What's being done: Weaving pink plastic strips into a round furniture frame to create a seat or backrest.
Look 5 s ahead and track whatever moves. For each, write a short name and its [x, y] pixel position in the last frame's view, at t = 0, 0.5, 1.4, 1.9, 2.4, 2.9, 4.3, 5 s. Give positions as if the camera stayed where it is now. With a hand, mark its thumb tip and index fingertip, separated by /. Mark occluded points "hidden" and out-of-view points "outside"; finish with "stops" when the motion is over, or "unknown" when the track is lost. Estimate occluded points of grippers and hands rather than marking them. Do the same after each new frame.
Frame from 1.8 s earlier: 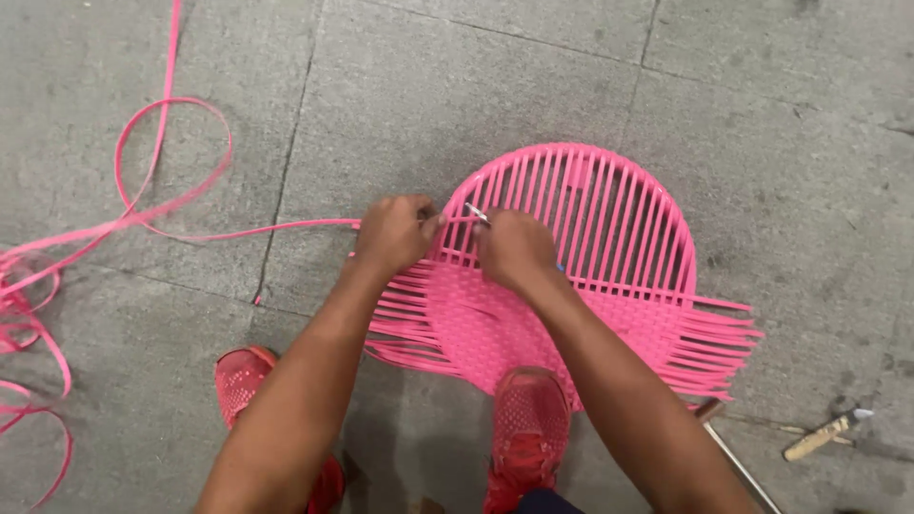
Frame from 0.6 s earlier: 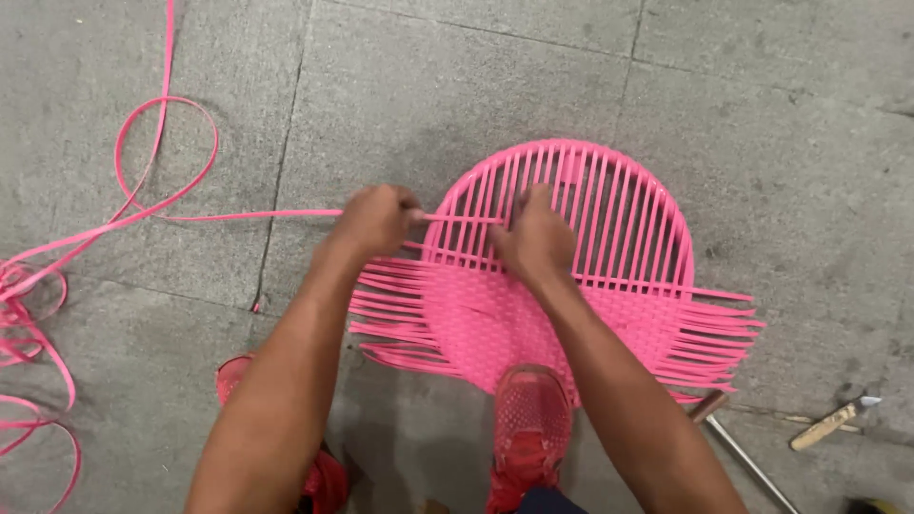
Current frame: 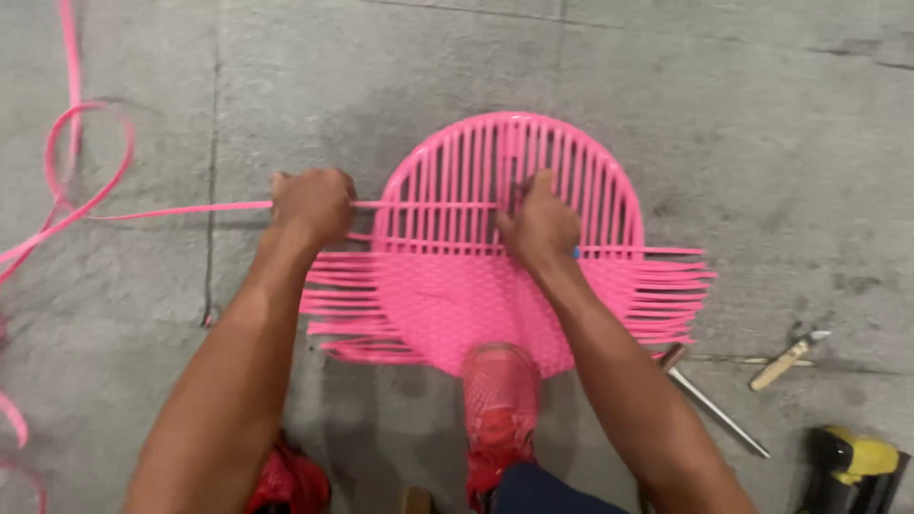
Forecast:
long pink plastic strip: [243, 207] [225, 215] [241, 209] [255, 195] [347, 193] [365, 192] [387, 202] [328, 227]
blue-handled weaving tool: [543, 217] [557, 212] [619, 204] [675, 200] [713, 228] [669, 212] [718, 210] [470, 224]
left hand: [346, 217]/[357, 211] [337, 209]/[354, 206] [339, 207]/[343, 206] [358, 203]/[356, 202] [337, 193]/[343, 192] [341, 186]/[345, 186] [379, 203]/[376, 194] [409, 230]/[422, 228]
right hand: [501, 214]/[529, 189] [522, 225]/[560, 198] [590, 220]/[631, 194] [634, 219]/[687, 193] [651, 218]/[649, 214] [642, 211]/[662, 212] [711, 218]/[699, 207] [480, 227]/[457, 224]

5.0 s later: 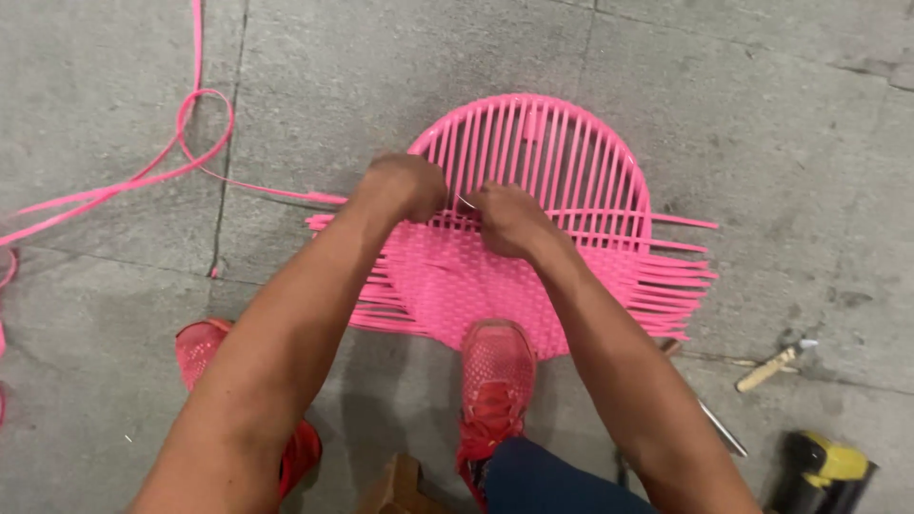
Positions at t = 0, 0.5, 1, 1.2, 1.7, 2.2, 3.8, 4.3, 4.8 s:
long pink plastic strip: [328, 198] [332, 220] [305, 210] [310, 208] [310, 207] [306, 199] [214, 226] [214, 226] [70, 211]
blue-handled weaving tool: [478, 208] [492, 229] [574, 228] [576, 231] [614, 221] [643, 224] hidden hidden hidden
dark green-handled shears: [621, 464] [621, 464] [621, 464] [621, 464] [621, 464] [621, 464] [621, 464] [606, 403] [591, 347]
left hand: [416, 209]/[429, 208] [457, 224]/[460, 220] [489, 232]/[490, 230] [488, 236]/[487, 235] [554, 247]/[569, 236] [567, 241]/[572, 228] [520, 394]/[525, 371] [535, 395]/[538, 365] [313, 220]/[319, 197]
right hand: [488, 212]/[464, 207] [484, 234]/[473, 230] [582, 235]/[551, 225] [592, 245]/[557, 234] [625, 236]/[593, 222] [654, 236]/[626, 230] unknown

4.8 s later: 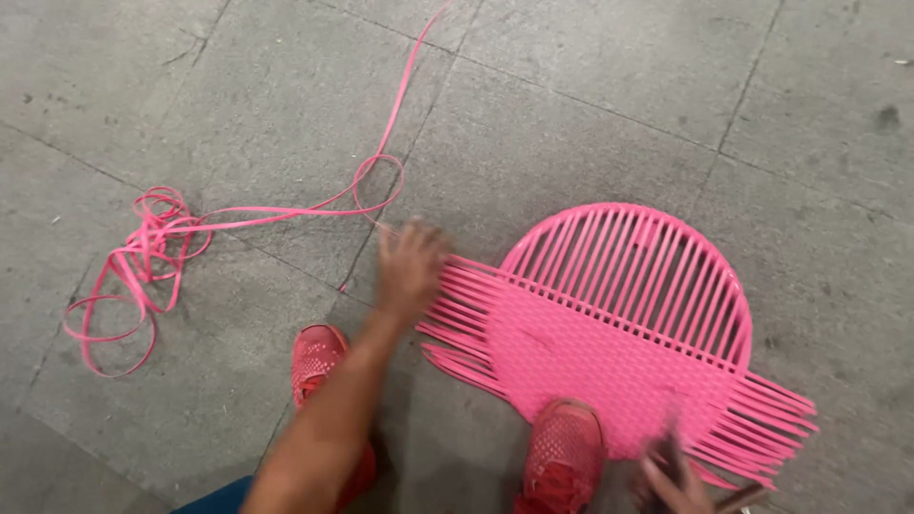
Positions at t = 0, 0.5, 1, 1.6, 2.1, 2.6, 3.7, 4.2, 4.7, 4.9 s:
long pink plastic strip: [293, 213] [278, 229] [285, 229] [316, 191] [339, 176] [346, 188] [410, 183] [440, 189] [456, 188] [462, 200]
blue-handled weaving tool: hidden [444, 351] [454, 379] [657, 361] [571, 258] [540, 245] [609, 253] [657, 274] [697, 291] [720, 295]
dark green-handled shears: [668, 457] [428, 302] [433, 309] [594, 400] [606, 418] stops
left hand: [445, 262]/[453, 244] [411, 262]/[402, 267] [408, 264]/[403, 267] [472, 242]/[477, 240] [485, 248]/[480, 244] [497, 239]/[488, 226] [482, 231]/[484, 229] [485, 231]/[482, 229] [477, 239]/[473, 236] [472, 237]/[474, 236]
right hand: [620, 448]/[615, 426] [427, 302]/[412, 304] [436, 309]/[428, 332] [583, 350]/[604, 351] [525, 259]/[528, 260] [520, 239]/[531, 251] [580, 265]/[617, 253] [621, 278]/[665, 270] [655, 298]/[704, 290] [677, 302]/[730, 297]

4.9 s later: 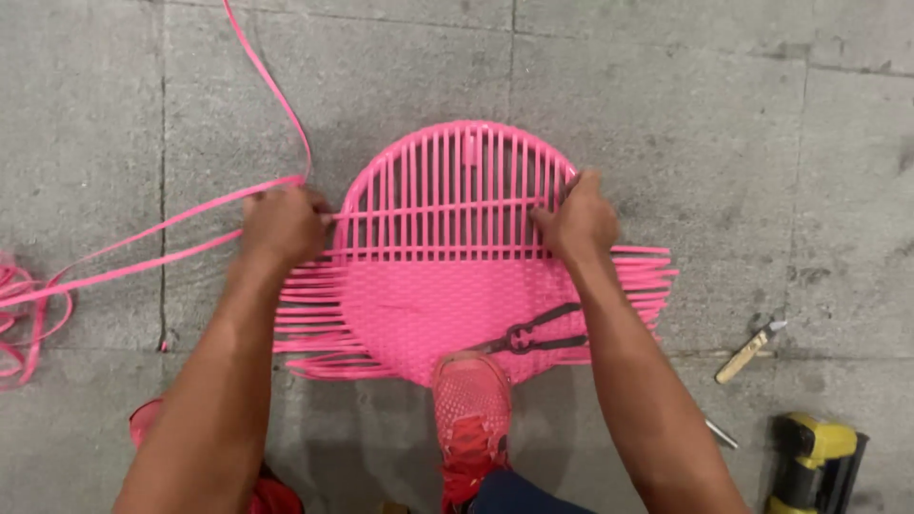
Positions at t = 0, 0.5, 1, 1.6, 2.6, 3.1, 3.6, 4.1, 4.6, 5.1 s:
long pink plastic strip: [278, 183] [283, 178] [278, 172] [281, 173] [244, 175] [225, 193] [193, 217] [198, 217] [182, 226] [148, 249]
blue-handled weaving tool: [574, 186] [594, 188] [632, 213] [679, 206] [709, 201] [424, 356] [498, 190] [505, 201] [536, 190] [496, 203]
left hand: [313, 219]/[317, 216] [323, 217]/[322, 212] [333, 215]/[326, 214] [317, 213]/[316, 211] [275, 242]/[270, 218] [314, 230]/[326, 224] [356, 222]/[385, 202] [372, 223]/[397, 215] [421, 236]/[429, 221] [420, 238]/[429, 222]
right hand: [540, 207]/[583, 184] [585, 193]/[583, 185] [585, 204]/[609, 202] [618, 216]/[615, 214] [703, 219]/[705, 207] [433, 365]/[419, 350] [448, 199]/[451, 192] [450, 215]/[457, 218] [480, 197]/[478, 193] [505, 211]/[485, 211]

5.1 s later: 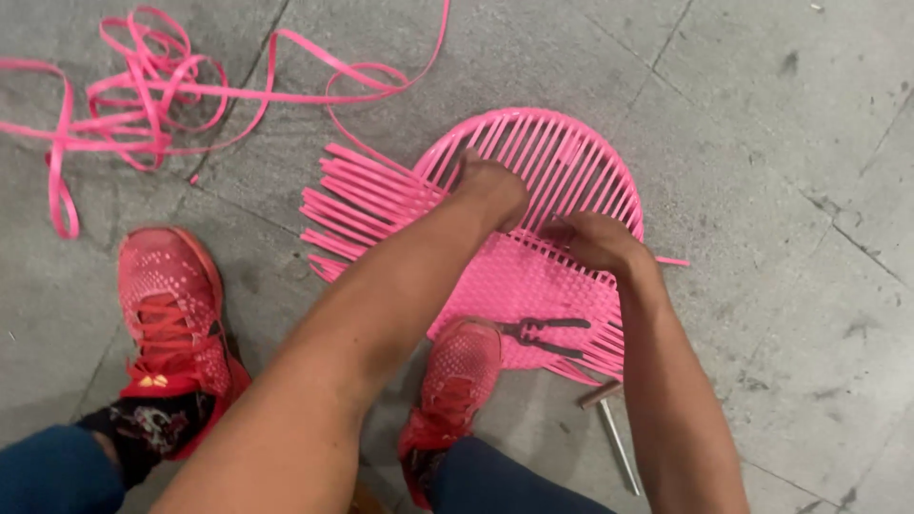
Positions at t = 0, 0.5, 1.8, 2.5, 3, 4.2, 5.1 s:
long pink plastic strip: [214, 91] [250, 87] [194, 77] [168, 77] [144, 91] [253, 120] [188, 250]
blue-handled weaving tool: [560, 228] [592, 240] hidden hidden [375, 329] hidden hidden
dark green-handled shears: [530, 331] [530, 331] [544, 331] [528, 319] [332, 247] [533, 337] [566, 349]
left hand: [492, 226]/[500, 215] [545, 252]/[549, 241] [488, 312]/[506, 278] [290, 135]/[293, 127] [311, 184]/[306, 179] [287, 204]/[291, 199] [185, 169]/[223, 161]
right hand: [565, 240]/[545, 231] [580, 259]/[563, 250] [586, 332]/[573, 305] [518, 353]/[520, 322] [340, 270]/[327, 261] [523, 318]/[517, 300] [725, 358]/[718, 362]

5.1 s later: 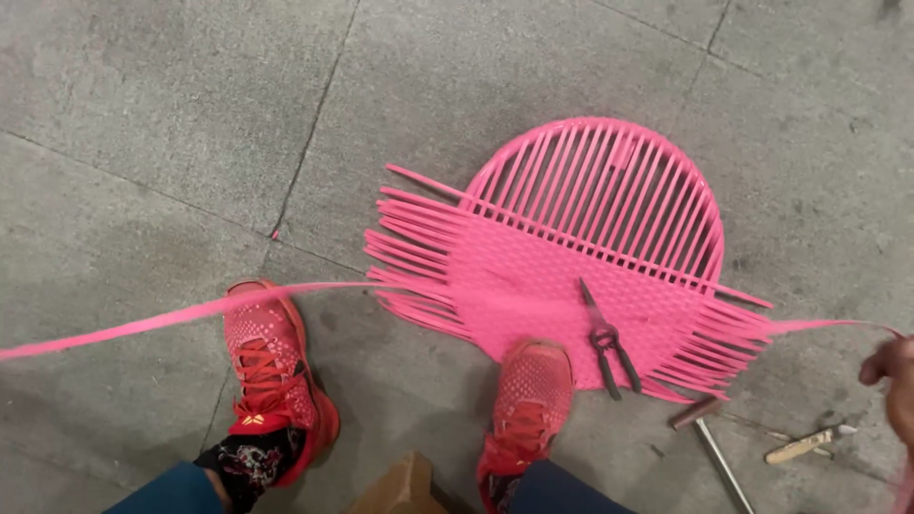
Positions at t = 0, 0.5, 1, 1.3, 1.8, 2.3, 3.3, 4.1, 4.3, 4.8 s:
long pink plastic strip: [286, 291] [516, 324] [302, 155] [284, 174] [284, 197] [298, 143] [334, 117] [363, 126] [361, 117] [370, 126]
blue-handled weaving tool: hidden hidden hidden [517, 189] [518, 187] [561, 173] [662, 201] [729, 242] [767, 232] [814, 291]
left hand: [277, 225]/[305, 213] [433, 303]/[468, 294] [492, 229]/[488, 229] [460, 183]/[446, 179] [461, 181]/[451, 179] [466, 165]/[454, 161] [465, 175]/[462, 173] [451, 171]/[453, 171] [454, 175]/[450, 170] [450, 174]/[456, 177]
right hand: [856, 354]/[847, 359] [573, 322]/[566, 315] [546, 239]/[549, 243] [519, 186]/[510, 192] [505, 189]/[511, 195] [525, 198]/[560, 180] [610, 223]/[661, 206] [672, 252]/[733, 242] [698, 250]/[764, 240] [745, 267]/[746, 272]

